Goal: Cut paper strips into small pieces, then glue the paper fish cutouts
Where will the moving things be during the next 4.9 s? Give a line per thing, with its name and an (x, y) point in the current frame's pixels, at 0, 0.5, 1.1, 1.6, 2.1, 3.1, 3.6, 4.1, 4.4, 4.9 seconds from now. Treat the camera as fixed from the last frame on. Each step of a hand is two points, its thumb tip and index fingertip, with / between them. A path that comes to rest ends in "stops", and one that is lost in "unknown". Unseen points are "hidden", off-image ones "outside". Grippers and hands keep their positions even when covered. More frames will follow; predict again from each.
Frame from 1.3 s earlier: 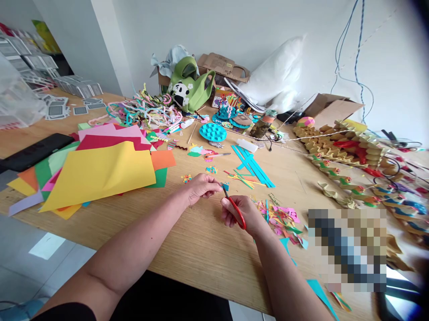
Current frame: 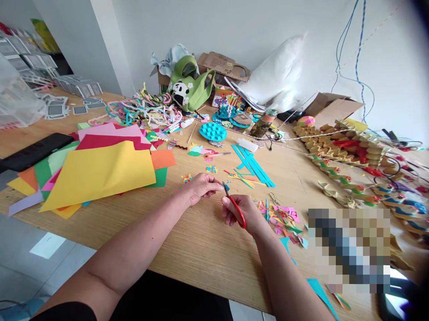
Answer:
red-handled scissors: (235, 207) (235, 207) (235, 206) (235, 207) (237, 206) (245, 199) (244, 197) (242, 198) (246, 198) (236, 203)
small teal paper piece: (227, 188) (226, 189) (225, 189) (217, 197) (217, 197) (222, 198) (234, 191) (233, 195) (235, 196) (227, 177)
left hand: (225, 189)/(221, 188) (224, 189)/(221, 187) (222, 188)/(220, 187) (223, 187)/(221, 187) (193, 182)/(192, 185) (219, 196)/(221, 197) (228, 192)/(223, 190) (227, 194)/(223, 194) (227, 199)/(224, 199) (223, 179)/(219, 181)
right hand: (219, 199)/(225, 212) (218, 199)/(225, 213) (218, 199)/(226, 213) (218, 199)/(226, 212) (220, 197)/(227, 211) (232, 185)/(231, 199) (225, 191)/(231, 192) (225, 192)/(230, 193) (226, 190)/(231, 191) (222, 194)/(226, 207)

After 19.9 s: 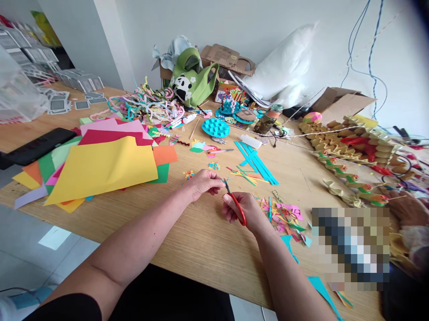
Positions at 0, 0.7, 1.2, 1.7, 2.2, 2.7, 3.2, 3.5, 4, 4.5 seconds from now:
red-handled scissors: (237, 204) (237, 204) (237, 203) (237, 204) (236, 204) (236, 204) (237, 203) (243, 197) (246, 196) (250, 195)
small teal paper piece: (227, 185) (226, 184) (226, 184) (226, 184) (226, 183) (226, 183) (225, 186) (217, 194) stops
left hand: (224, 186)/(222, 186) (225, 186)/(223, 185) (225, 185)/(223, 184) (224, 184)/(222, 184) (225, 184)/(223, 183) (225, 185)/(223, 183) (225, 183)/(223, 183) (225, 186)/(224, 186) (228, 194)/(225, 197) (230, 192)/(226, 192)
right hand: (220, 196)/(225, 210) (220, 196)/(225, 210) (220, 195)/(225, 210) (220, 196)/(225, 211) (220, 196)/(226, 210) (221, 196)/(225, 210) (221, 195)/(226, 209) (226, 189)/(229, 198) (227, 191)/(232, 192) (232, 188)/(235, 190)

